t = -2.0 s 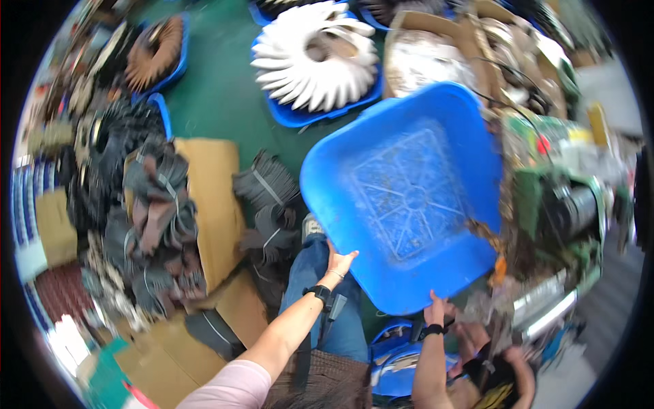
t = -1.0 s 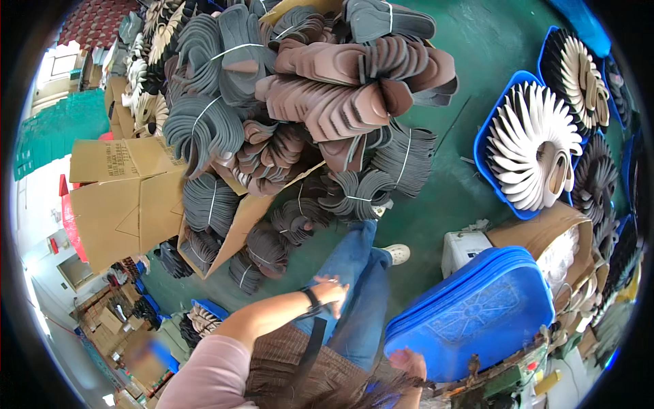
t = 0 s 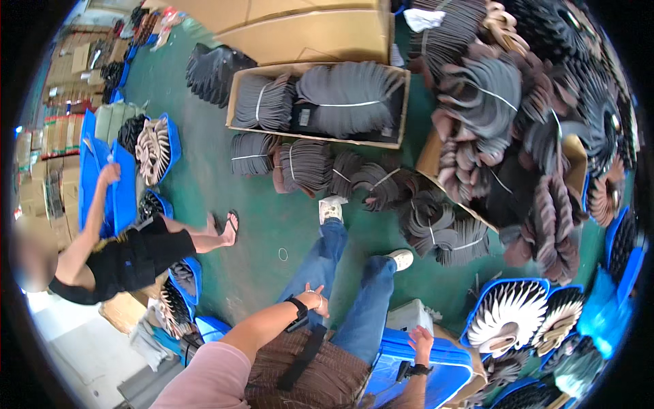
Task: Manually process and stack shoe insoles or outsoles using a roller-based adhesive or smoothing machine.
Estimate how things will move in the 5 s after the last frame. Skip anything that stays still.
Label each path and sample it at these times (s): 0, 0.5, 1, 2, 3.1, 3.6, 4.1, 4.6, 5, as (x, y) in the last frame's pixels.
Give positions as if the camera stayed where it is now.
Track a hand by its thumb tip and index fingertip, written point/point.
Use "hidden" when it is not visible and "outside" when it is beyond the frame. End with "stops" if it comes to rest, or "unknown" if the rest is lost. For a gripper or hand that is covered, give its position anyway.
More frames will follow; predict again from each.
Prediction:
tied bundle of grey-brown insoles: (349, 97) (349, 97) (355, 95) (359, 130) (314, 183) (376, 92) stops
tied bundle of grey-brown insoles: (252, 153) (252, 153) (252, 153) (252, 153) (252, 153) (252, 153) (252, 153) (253, 151) (232, 153)
left hand: (328, 318)/(324, 306) (306, 282)/(310, 266) (305, 276)/(298, 257) (265, 195)/(269, 165) (293, 220)/(280, 185) (290, 265)/(293, 242) (263, 241)/(254, 225) (215, 228)/(212, 218) (211, 226)/(217, 224)
right hand: (417, 331)/(417, 326) (370, 247)/(376, 241) (348, 120)/(352, 110) (355, 141)/(366, 131) (342, 208)/(350, 215) (370, 127)/(371, 116) (277, 186)/(278, 184) (251, 162)/(254, 154) (233, 157)/(237, 159)

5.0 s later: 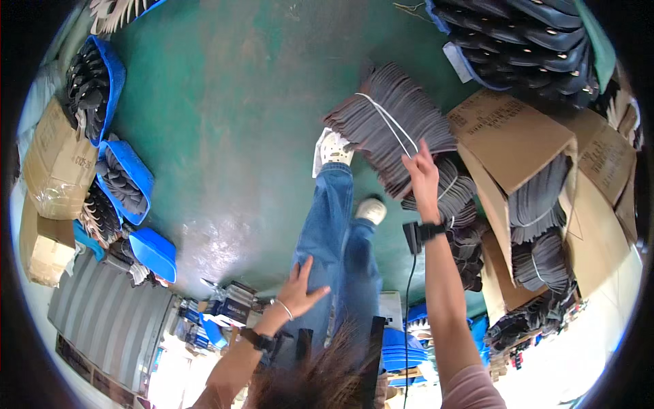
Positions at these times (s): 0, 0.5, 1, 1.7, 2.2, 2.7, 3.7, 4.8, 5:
tied bundle of grey-brown insoles: (390, 125) (497, 336) outside outside (393, 381) (417, 390) outside (292, 372) (293, 372)
left hand: (328, 288)/(307, 253) (413, 346)/(423, 293) outside outside outside/(410, 379) outside/(450, 397) outside (298, 393)/(304, 394) (301, 393)/(306, 393)
right hand: (408, 158)/(407, 161) (457, 394)/(450, 396) outside outside outside outside outside (295, 390)/(289, 392) (294, 391)/(289, 390)

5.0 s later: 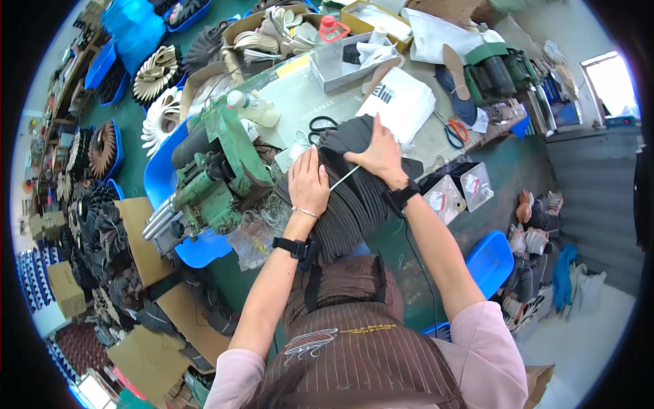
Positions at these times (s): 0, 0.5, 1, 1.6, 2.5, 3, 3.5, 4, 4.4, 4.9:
tied bundle of grey-brown insoles: (345, 184) (342, 189) (331, 185) (329, 173) (367, 170) stops
stack of brown insoles: hidden hidden hidden (282, 171) (273, 170) (155, 284) (132, 290) (144, 298) (154, 292) (148, 273)
left hand: (324, 167)/(315, 148) (324, 171)/(325, 159) (304, 162)/(300, 160) (306, 161)/(309, 151) (326, 236)/(210, 189) (172, 313)/(138, 287) (141, 302)/(117, 287) (131, 312)/(129, 292) (140, 303)/(139, 276) (148, 288)/(137, 267)
right hand: (349, 156)/(381, 115) (343, 164)/(374, 116) (323, 158)/(356, 112) (319, 207)/(328, 119) (312, 222)/(349, 148) (192, 312)/(159, 253) (164, 286)/(164, 271) (194, 242)/(197, 237) (190, 231)/(197, 226) (159, 295)/(162, 271)

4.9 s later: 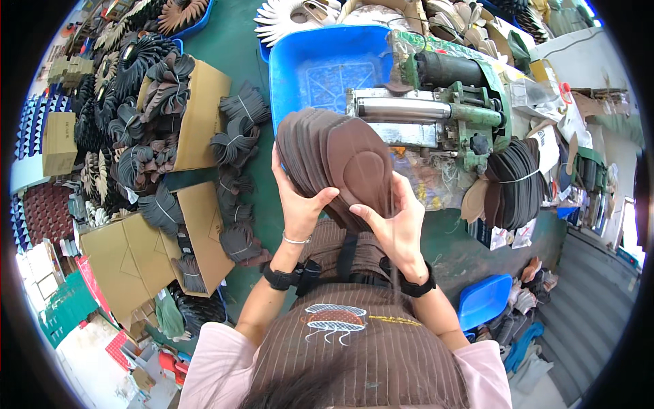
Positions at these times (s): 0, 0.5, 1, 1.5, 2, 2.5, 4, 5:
stack of brown insoles: (335, 164) (307, 164) (300, 182) (327, 182) (340, 165) (305, 178) (315, 183) (323, 178)
left hand: (340, 189)/(282, 142) (298, 173)/(266, 147) (281, 186)/(268, 152) (314, 190)/(294, 148) (348, 187)/(291, 146) (277, 171)/(286, 156) (301, 199)/(330, 159) (324, 193)/(331, 167)
right hand: (352, 208)/(376, 175) (406, 206)/(411, 185) (416, 192)/(435, 168) (408, 157)/(405, 165) (369, 197)/(389, 177) (405, 161)/(412, 142) (396, 171)/(401, 152) (406, 201)/(412, 182)

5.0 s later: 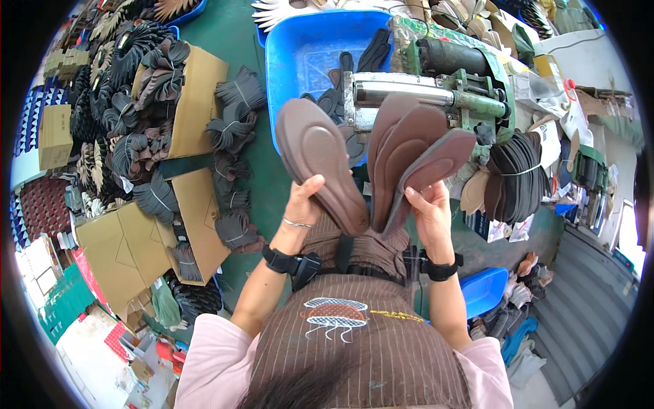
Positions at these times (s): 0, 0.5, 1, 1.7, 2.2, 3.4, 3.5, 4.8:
stack of brown insoles: (320, 164) (308, 170) (333, 169) (331, 159) (315, 158) (344, 165) (341, 165) (349, 165)
left hand: (320, 179)/(329, 153) (293, 184)/(321, 153) (330, 189)/(337, 160) (346, 174)/(342, 150) (303, 156)/(323, 140) (354, 160)/(346, 148) (353, 159)/(347, 148) (357, 161)/(355, 152)
right hand: (406, 191)/(413, 170) (408, 187)/(423, 162) (408, 148)/(402, 148) (394, 191)/(400, 173) (411, 156)/(414, 149) (374, 176)/(372, 177) (380, 180)/(379, 179) (376, 170)/(370, 177)

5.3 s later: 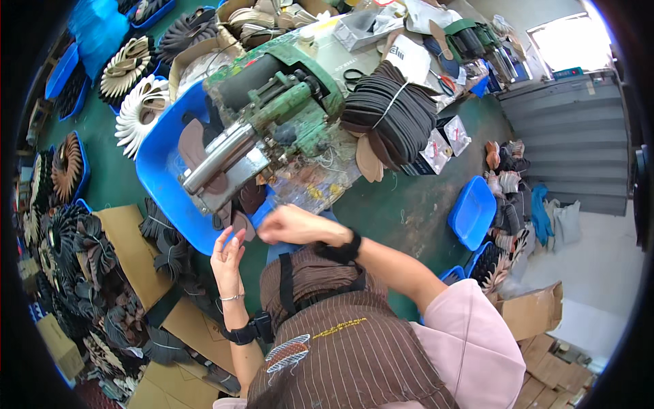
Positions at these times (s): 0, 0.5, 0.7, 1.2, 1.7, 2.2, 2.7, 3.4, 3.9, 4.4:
tied bundle of grey-brown insoles: (388, 115) (388, 115) (387, 115) (403, 101) (418, 91) (396, 103) (390, 107) (389, 116) (392, 119) hidden
stack of brown insoles: hidden hidden hidden hidden hidden hidden hidden (392, 83) (465, 45) (435, 90)
left hand: (235, 239)/(231, 228) (345, 187)/(332, 178) (371, 139)/(354, 148) (361, 108)/(368, 120) (385, 122)/(413, 136) (397, 92)/(391, 77) (393, 101)/(381, 82) (389, 102)/(378, 87) (400, 101)/(391, 81) (460, 127)/(366, 79)
right hand: (268, 232)/(265, 227) (442, 102)/(448, 94) (424, 109)/(434, 91) (449, 113)/(446, 83) (445, 102)/(451, 54) (398, 107)/(401, 76) (399, 104)/(404, 74) (399, 96)/(409, 67) (481, 47)/(466, 42) (473, 110)/(446, 82)

